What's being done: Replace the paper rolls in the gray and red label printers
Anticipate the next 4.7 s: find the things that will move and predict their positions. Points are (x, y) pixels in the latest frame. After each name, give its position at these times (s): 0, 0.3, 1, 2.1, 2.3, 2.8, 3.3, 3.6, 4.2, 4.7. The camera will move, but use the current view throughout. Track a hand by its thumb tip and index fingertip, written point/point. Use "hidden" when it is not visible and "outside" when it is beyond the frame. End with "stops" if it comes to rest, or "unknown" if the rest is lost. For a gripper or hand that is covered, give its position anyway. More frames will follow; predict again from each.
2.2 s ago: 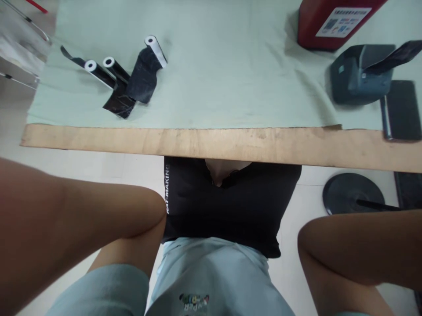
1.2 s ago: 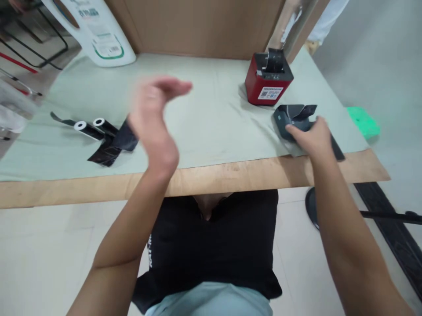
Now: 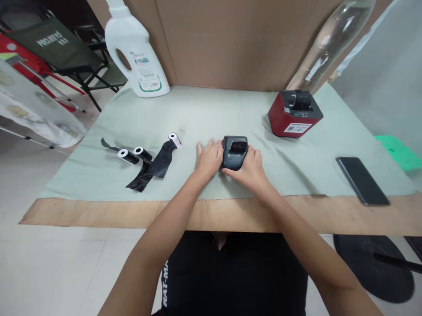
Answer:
left hand: (220, 146)/(226, 142) (219, 153)/(225, 146) (214, 162)/(224, 146) (215, 160)/(224, 146) (215, 160)/(224, 146) (215, 161)/(225, 146) (222, 150)/(227, 149) (228, 150)/(229, 143) stops
right hand: (225, 170)/(243, 147) (255, 135)/(247, 130) (253, 138)/(252, 129) stops

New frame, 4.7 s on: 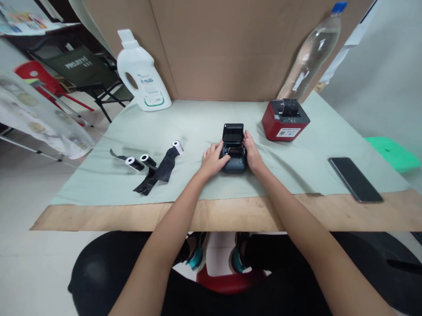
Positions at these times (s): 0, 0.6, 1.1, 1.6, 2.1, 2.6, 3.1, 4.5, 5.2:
small black paper roll: (235, 151) (234, 151) (235, 138) (182, 139) (184, 146) (185, 152) stops
black paper roll with white core: (148, 162) (148, 162) (148, 162) (148, 162) (148, 162) (138, 153) (229, 142) (232, 145) (234, 147)
right hand: (247, 138)/(242, 129) (240, 152)/(235, 149) (240, 142)/(241, 138) (185, 142)/(181, 137) (178, 151)/(180, 143) (135, 156)/(133, 151) (216, 151)/(218, 145) (235, 148)/(233, 142) (237, 147)/(238, 144)

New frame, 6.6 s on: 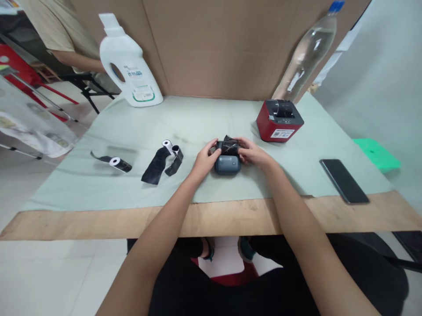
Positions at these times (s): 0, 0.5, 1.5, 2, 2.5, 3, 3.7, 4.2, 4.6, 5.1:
gray label printer: (228, 160) (227, 160) (227, 159) (227, 159) (226, 157) (259, 150) (308, 162) stops
red label printer: (280, 121) (280, 121) (280, 121) (280, 121) (280, 121) (280, 121) (280, 121) (278, 123) (260, 125) (234, 153)
left hand: (219, 150)/(218, 139) (219, 150)/(219, 139) (218, 150)/(220, 140) (219, 150)/(220, 140) (219, 152)/(220, 140) (217, 155)/(218, 143) (222, 164)/(220, 152) (275, 111)/(275, 107) (252, 121)/(255, 108) (221, 154)/(223, 131)
right hand: (234, 152)/(231, 142) (232, 152)/(230, 142) (233, 150)/(230, 143) (231, 157)/(229, 142) (219, 171)/(236, 154) (252, 164)/(269, 149) (318, 148)/(345, 135) (294, 116)/(291, 116) (275, 123)/(272, 117) (230, 174)/(246, 144)

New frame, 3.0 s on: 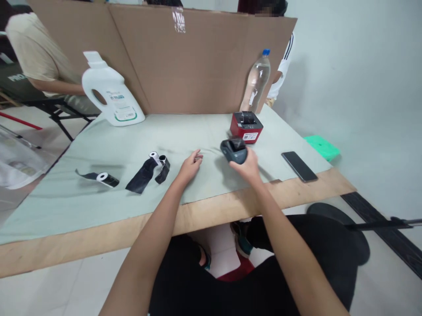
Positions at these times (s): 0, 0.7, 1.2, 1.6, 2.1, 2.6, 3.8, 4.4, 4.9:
gray label printer: (234, 151) (272, 155) stops
red label printer: (246, 127) (246, 127) (247, 129) (233, 131) (214, 155) (214, 157) (214, 159) stops
paper roll with long black strip: hidden hidden hidden hidden hidden hidden (214, 148) (214, 147) (208, 135)
left hand: (201, 160)/(201, 149) (206, 167)/(204, 157) (242, 120)/(242, 117) (225, 128)/(226, 119) (203, 156)/(203, 138) (201, 158)/(201, 142) (200, 152)/(208, 153) (205, 155)/(205, 155) (205, 142)/(206, 135)
right hand: (230, 163)/(241, 149) (275, 143)/(291, 132) (256, 123)/(255, 123) (241, 128)/(239, 125) (212, 170)/(222, 146) (213, 168)/(221, 148) (224, 131)/(218, 137) stops

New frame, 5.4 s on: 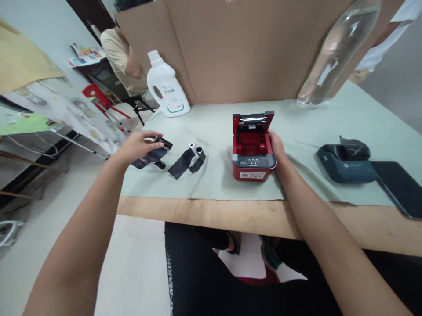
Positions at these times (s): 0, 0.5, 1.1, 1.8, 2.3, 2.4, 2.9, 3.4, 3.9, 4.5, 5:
paper roll with long black strip: (164, 143) (166, 155) (170, 160) stops
white paper roll with dark strip: (159, 164) hidden hidden (106, 131) (253, 143) (251, 143) (254, 146) (251, 148) (253, 147) hidden hidden
left hand: (169, 144)/(163, 137) (168, 158)/(170, 151) unknown

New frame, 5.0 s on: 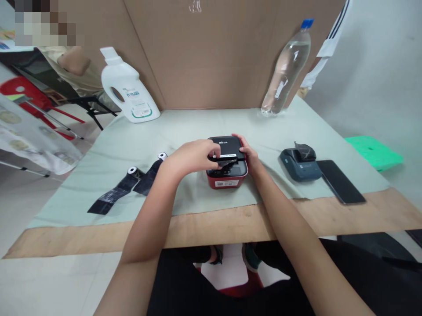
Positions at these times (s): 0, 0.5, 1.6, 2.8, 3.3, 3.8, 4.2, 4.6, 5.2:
gray label printer: (301, 164) (301, 164) (301, 164) (301, 164) (301, 164) (301, 164) (303, 166) (269, 162) (221, 172)
red label printer: (226, 162) (226, 163) (225, 163) (229, 151) (266, 119) (264, 125) stops
left hand: (218, 167)/(219, 162) (226, 144)/(222, 150) (210, 159)/(214, 139) (234, 176)/(217, 135) unknown
right hand: (239, 148)/(234, 136) (239, 151)/(231, 139) (237, 150)/(234, 144) (232, 174)/(236, 144) (266, 134)/(271, 126) unknown

